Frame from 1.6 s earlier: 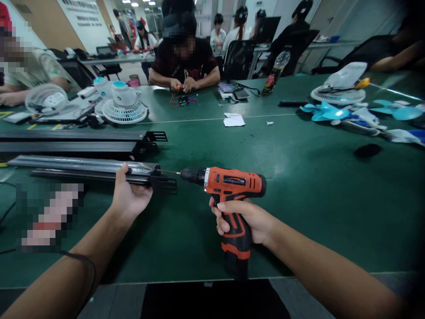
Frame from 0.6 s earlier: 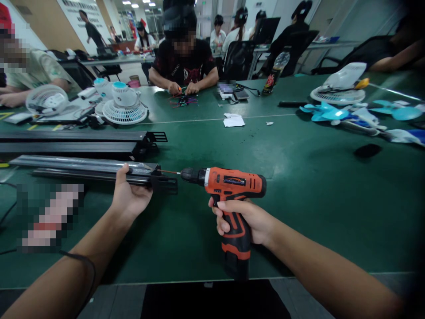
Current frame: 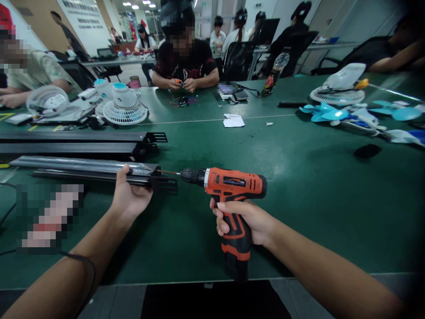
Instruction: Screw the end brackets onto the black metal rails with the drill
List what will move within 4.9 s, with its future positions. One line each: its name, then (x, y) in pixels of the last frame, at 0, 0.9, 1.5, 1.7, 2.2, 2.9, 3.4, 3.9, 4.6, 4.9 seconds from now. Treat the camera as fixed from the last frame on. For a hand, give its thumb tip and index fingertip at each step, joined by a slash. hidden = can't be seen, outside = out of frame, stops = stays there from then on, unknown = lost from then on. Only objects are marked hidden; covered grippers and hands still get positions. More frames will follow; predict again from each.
right hand: (216, 206)/(212, 207) (217, 206)/(214, 207) (219, 209)/(209, 205) (217, 208)/(211, 207) (219, 199)/(210, 205) (218, 208)/(213, 208) (218, 199)/(210, 206) (222, 185)/(213, 202) stops

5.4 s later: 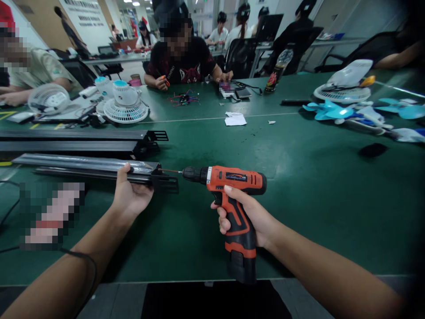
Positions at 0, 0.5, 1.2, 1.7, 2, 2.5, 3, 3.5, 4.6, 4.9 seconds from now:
right hand: (221, 186)/(216, 204) (218, 189)/(210, 204) (218, 206)/(211, 207) (218, 207)/(213, 208) (220, 206)/(212, 207) (220, 204)/(212, 205) (221, 202)/(213, 204) (221, 200)/(213, 203) stops

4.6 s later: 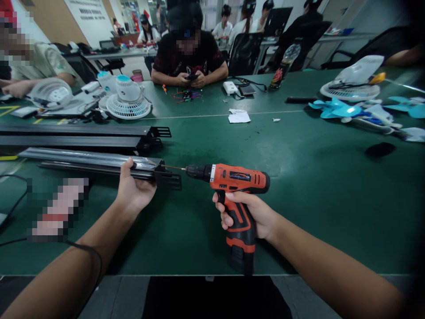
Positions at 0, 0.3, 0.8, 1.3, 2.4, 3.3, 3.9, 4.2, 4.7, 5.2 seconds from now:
orange and black cordless drill: (238, 192) (239, 190) (243, 181) (241, 184) (246, 185) (242, 188) stops
left hand: (134, 160)/(143, 158) (134, 162)/(142, 158) (131, 161)/(138, 156) (111, 167)/(139, 156) (147, 173)/(138, 170) (146, 173)/(141, 167) (146, 174)/(147, 162) (145, 174)/(147, 161) (147, 176)/(150, 161) (146, 172)/(150, 156)
right hand: (225, 195)/(216, 200) (227, 194)/(218, 199) (226, 184)/(220, 190) (230, 185)/(219, 191) (237, 185)/(223, 192) (232, 190)/(221, 195) (230, 192)/(218, 197) stops

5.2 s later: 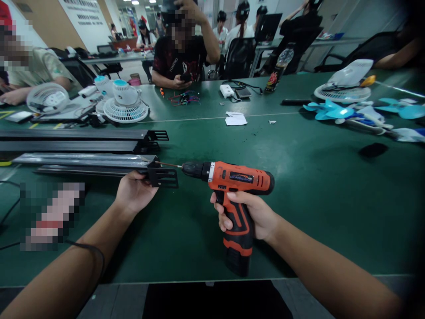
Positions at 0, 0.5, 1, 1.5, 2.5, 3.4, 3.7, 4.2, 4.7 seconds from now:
right hand: (228, 196)/(214, 200) (227, 195)/(214, 200) (224, 199)/(214, 201) (224, 204)/(214, 202) stops

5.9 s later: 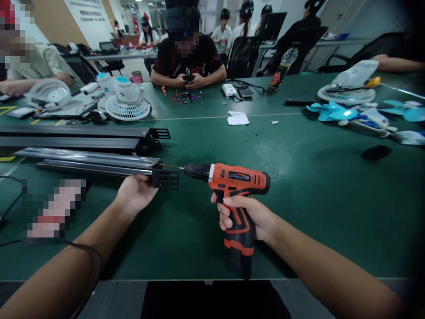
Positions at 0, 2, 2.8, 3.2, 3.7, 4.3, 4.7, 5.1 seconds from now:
left hand: (150, 180)/(151, 163) (147, 180)/(142, 170) unknown
right hand: (223, 201)/(215, 201) (226, 193)/(214, 199) (223, 190)/(210, 194) (225, 193)/(211, 196) (223, 199)/(212, 202) stops

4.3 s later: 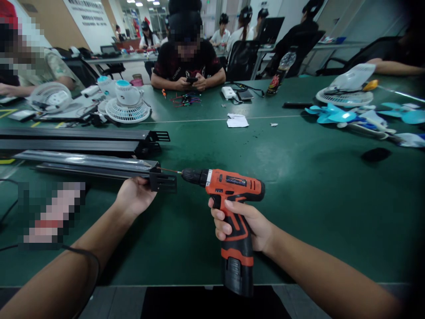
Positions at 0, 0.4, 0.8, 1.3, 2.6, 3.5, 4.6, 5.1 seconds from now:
right hand: (224, 202)/(211, 206) (222, 203)/(212, 207) (221, 203)/(212, 207) (220, 204)/(212, 208) (219, 203)/(210, 205) (223, 188)/(214, 208) (227, 205)/(212, 204) (222, 203)/(213, 205)

